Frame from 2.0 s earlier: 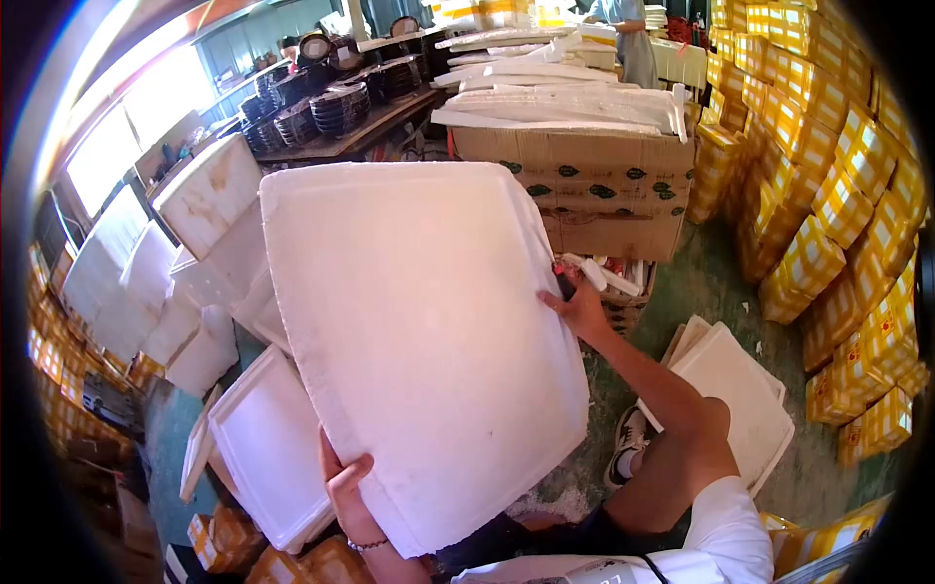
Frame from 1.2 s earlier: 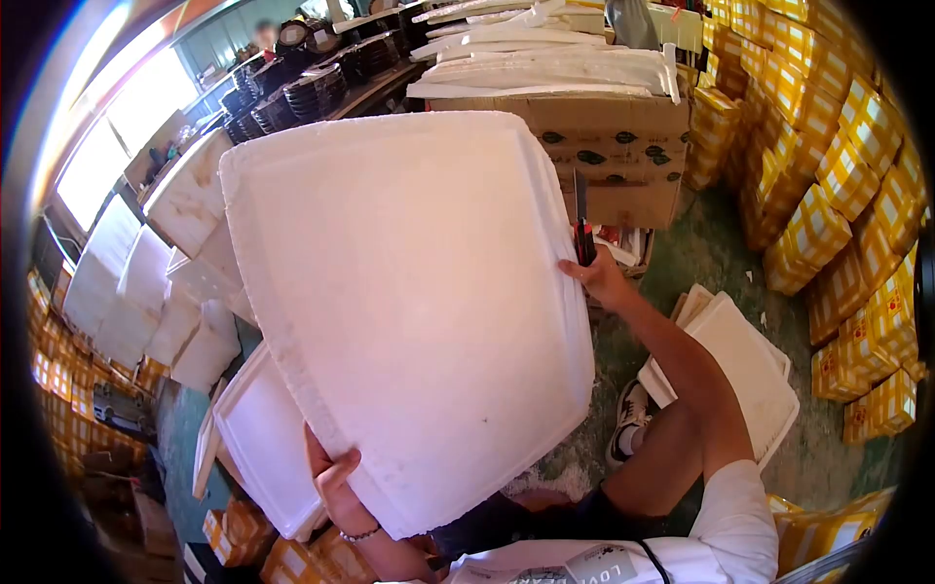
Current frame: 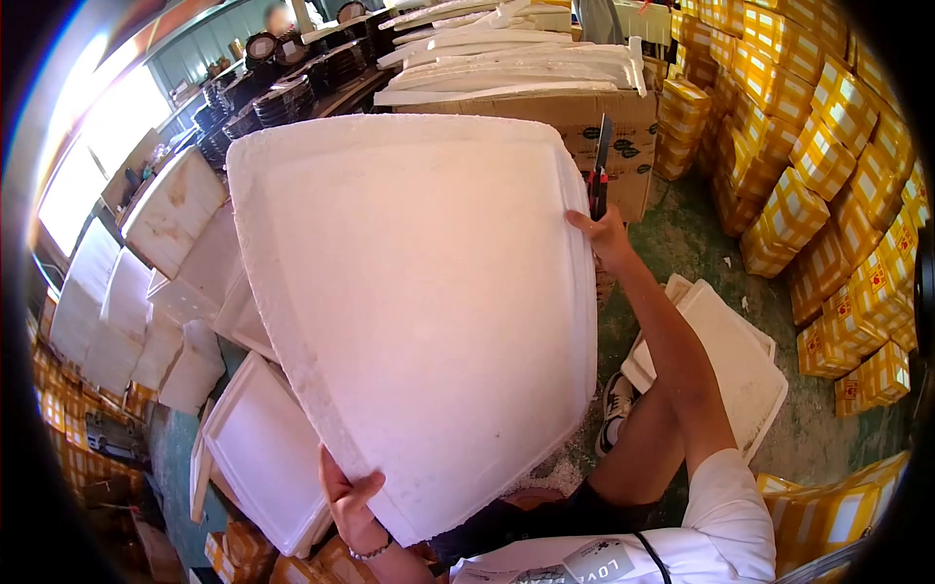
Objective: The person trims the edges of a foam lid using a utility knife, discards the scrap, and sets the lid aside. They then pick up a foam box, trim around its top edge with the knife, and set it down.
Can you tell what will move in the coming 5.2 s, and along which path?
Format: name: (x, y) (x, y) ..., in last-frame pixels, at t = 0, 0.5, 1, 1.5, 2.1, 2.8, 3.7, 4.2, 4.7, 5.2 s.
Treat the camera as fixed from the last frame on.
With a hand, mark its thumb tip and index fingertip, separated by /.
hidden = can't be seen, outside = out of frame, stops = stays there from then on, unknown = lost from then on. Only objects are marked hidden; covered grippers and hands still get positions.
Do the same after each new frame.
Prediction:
white foam lid: (424, 304) (416, 301) (416, 316) (328, 305) (364, 320) (235, 522) (268, 442) (463, 270) (645, 266) (782, 347)
red and black utility knife: (599, 181) (609, 183) (582, 186) (534, 252) (551, 215) (401, 279) (598, 293) (734, 350) (748, 441) (793, 456)
thin white foam strip: hidden (585, 257) (568, 258) (429, 187) (475, 152) (359, 308) hidden hidden hidden hidden
left hand: (379, 478)/(333, 416) (382, 478)/(333, 418) (377, 467)/(331, 411) (318, 467)/(271, 429) (291, 468)/(292, 436) outside (253, 529)/(234, 517) (336, 371)/(342, 346) (623, 389)/(598, 334) (502, 384)/(505, 368)
right hand: (564, 206)/(568, 209) (579, 203)/(575, 207) (555, 209)/(562, 209) (515, 276)/(528, 250) (536, 238)/(529, 242) (409, 301)/(422, 309) (600, 303)/(593, 284) (697, 367)/(712, 335) (752, 445)/(735, 429) (782, 445)/(774, 441)

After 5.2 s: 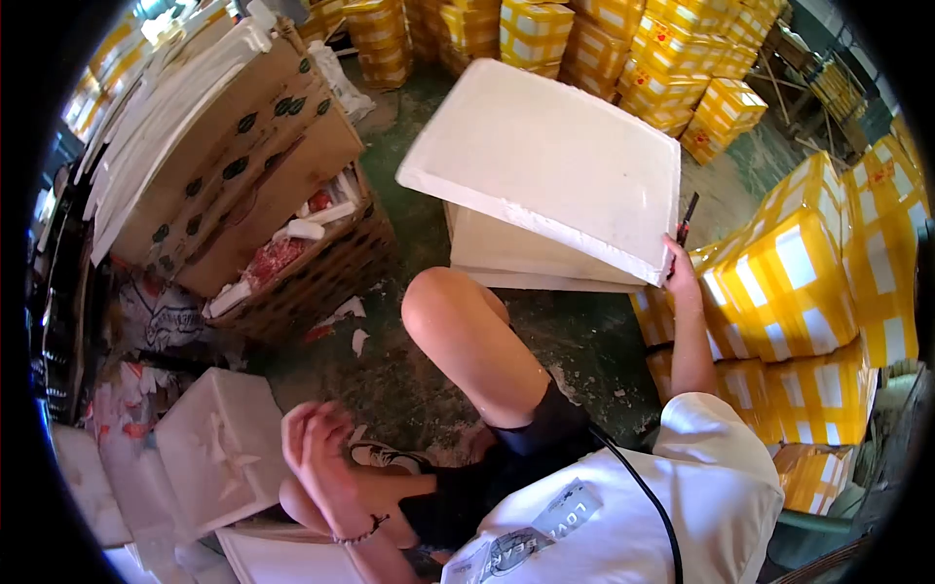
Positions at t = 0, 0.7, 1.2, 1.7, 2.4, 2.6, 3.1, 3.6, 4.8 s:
white foam lid: (552, 164) (524, 201) stops
red and black utility knife: (682, 232) (635, 268) (604, 275) (440, 308) (486, 403) (521, 407) (449, 230) (404, 284) (361, 355)
white foam lid: (292, 559) (292, 559) outside outside outside outside (191, 541) (297, 477) (356, 432)
left hand: (318, 421)/(312, 404) (346, 567)/(344, 565) outside outside outside outside outside (249, 501)/(207, 482) (253, 379)/(232, 381)
right hand: (662, 231)/(652, 232) (622, 255)/(621, 249) (453, 260)/(448, 249) (428, 278)/(360, 274) (564, 328)/(546, 302) (602, 326)/(610, 309) (451, 228)/(459, 248) (397, 286)/(398, 292) (358, 355)/(359, 349)

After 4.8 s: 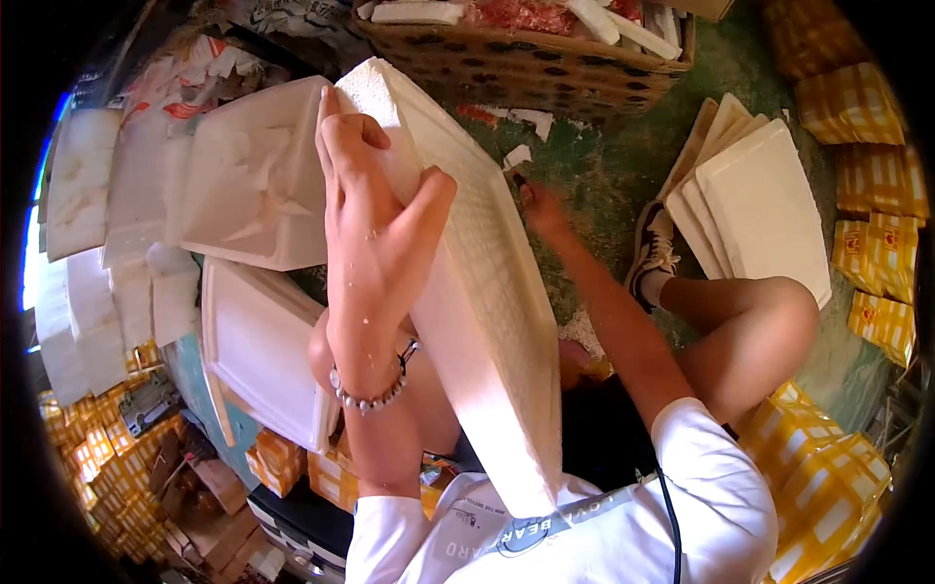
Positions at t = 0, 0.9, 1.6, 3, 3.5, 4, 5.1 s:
red and black utility knife: (520, 182) (505, 182) (504, 188) (511, 206) (509, 208) (508, 214) (515, 232)
white foam lid: (467, 277) (444, 228) (444, 227) (469, 221) (468, 207) (476, 210) (483, 238)
left hand: (429, 168)/(378, 143) (416, 181)/(356, 89) (407, 181)/(352, 86) (413, 183)/(376, 79) (421, 178)/(386, 71) (434, 180)/(393, 72) (441, 182)/(408, 71)
right hand: (521, 182)/(521, 174) (508, 184)/(506, 188) (505, 191)/(504, 181) (509, 205)/(510, 210) (506, 205)/(510, 213) (505, 214)/(512, 232) (514, 235)/(521, 248)

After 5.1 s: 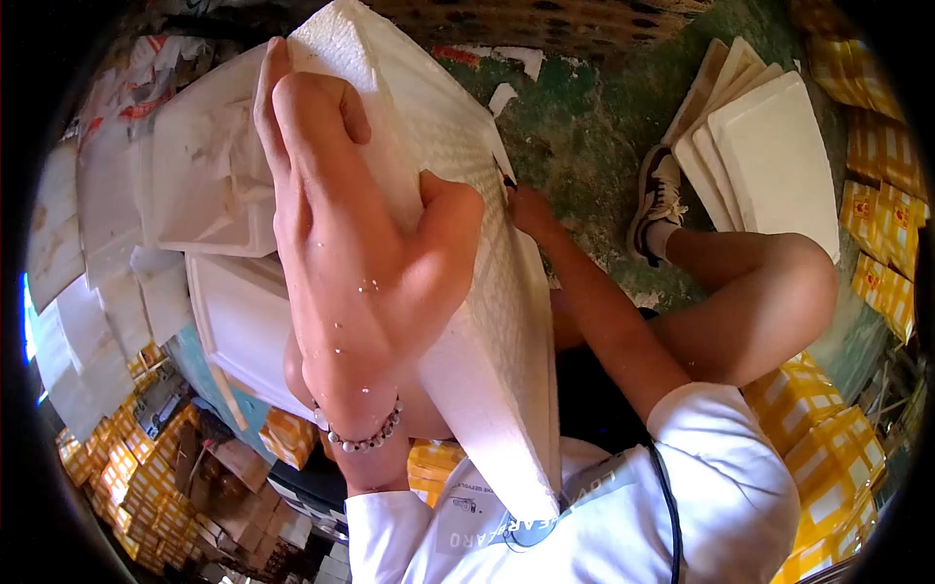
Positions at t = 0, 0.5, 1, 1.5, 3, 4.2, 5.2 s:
red and black utility knife: (508, 181) (517, 200) (516, 199) (507, 138) (509, 158) (524, 177) hidden
white foam lid: (467, 255) (477, 273) (463, 285) (447, 234) (493, 210) (505, 212) (548, 240)
left hand: (404, 178)/(332, 31) (411, 178)/(338, 38) (390, 183)/(324, 87) (418, 201)/(385, 46) (463, 204)/(456, 35) (493, 212)/(480, 35) (528, 213)/(537, 41)
right hand: (507, 184)/(516, 197) (513, 200)/(522, 221) (509, 197)/(518, 216) (498, 148)/(507, 151) (506, 165)/(516, 171) (517, 188)/(527, 183) (523, 219)/(535, 219)

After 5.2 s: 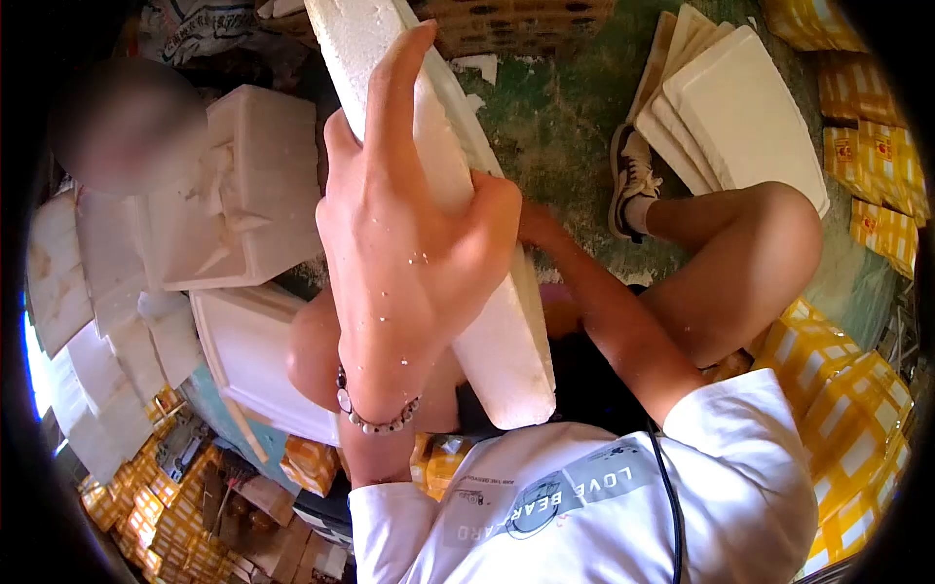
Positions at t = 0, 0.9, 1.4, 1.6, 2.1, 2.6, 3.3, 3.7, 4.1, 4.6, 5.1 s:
red and black utility knife: hidden (513, 203) (518, 214) (513, 211) (512, 210) (519, 213) (535, 233) (531, 217) (529, 227) (526, 225) (546, 233)
white foam lid: (460, 197) (482, 213) (473, 218) (470, 215) (466, 219) (467, 227) (467, 245) (464, 243) (463, 240) (478, 232) (483, 235)
left hand: (441, 179)/(416, 41) (438, 175)/(419, 41) (443, 177)/(425, 43) (431, 183)/(412, 49) (438, 182)/(413, 47) (441, 186)/(405, 57) (472, 212)/(451, 49) (474, 190)/(439, 35) (456, 188)/(425, 47) (475, 183)/(445, 42) (470, 191)/(452, 45)
right hand: (505, 219)/(516, 218) (512, 219)/(519, 223) (523, 230)/(529, 231) (518, 227)/(524, 234) (523, 226)/(530, 229) (540, 229)/(546, 234) (563, 256)/(557, 250) (543, 229)/(544, 229) (552, 251)/(553, 249) (537, 244)/(548, 248) (563, 249)/(559, 251)

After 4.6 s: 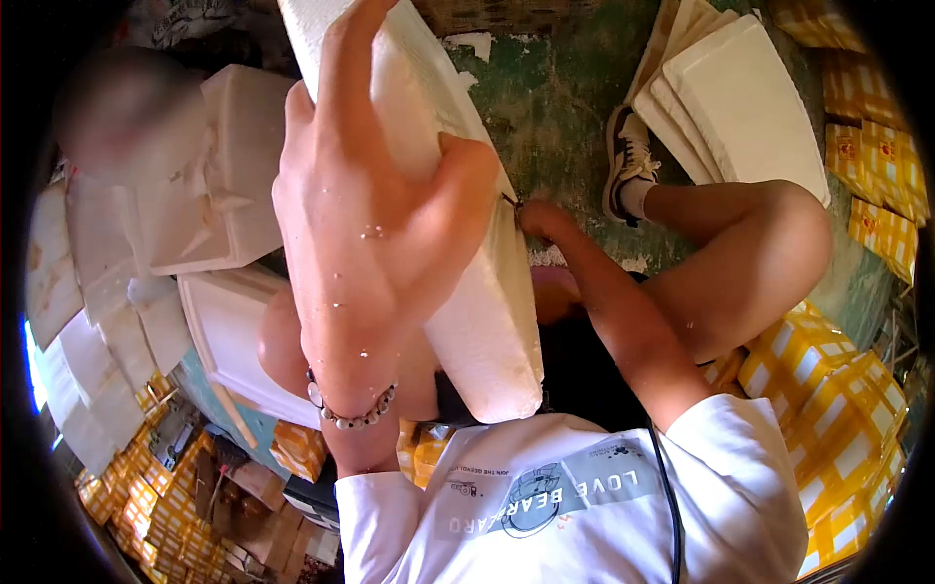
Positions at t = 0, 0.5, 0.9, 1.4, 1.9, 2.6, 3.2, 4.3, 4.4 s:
red and black utility knife: (517, 206) (538, 214) (531, 233) (527, 233) (533, 245) (494, 203) (494, 201) (497, 206) (498, 213)
white foam lid: (450, 197) (455, 201) (421, 213) (420, 198) (424, 200) (318, 205) (309, 187) (302, 168) (295, 173)
left hand: (447, 142)/outside (440, 150)/outside (380, 153)/(346, 25) (398, 157)/(367, 28) (406, 159)/(372, 24) (244, 163)/(195, 106) (221, 125)/(194, 84) (237, 137)/(202, 87) (227, 138)/(193, 92)
right hand: (529, 226)/(540, 230) (555, 230)/(551, 233) (530, 239)/(544, 245) (518, 239)/(535, 251) (527, 252)/(543, 255) (489, 207)/(501, 208) (486, 201)/(498, 203) (491, 215)/(500, 206) (495, 218)/(505, 212)

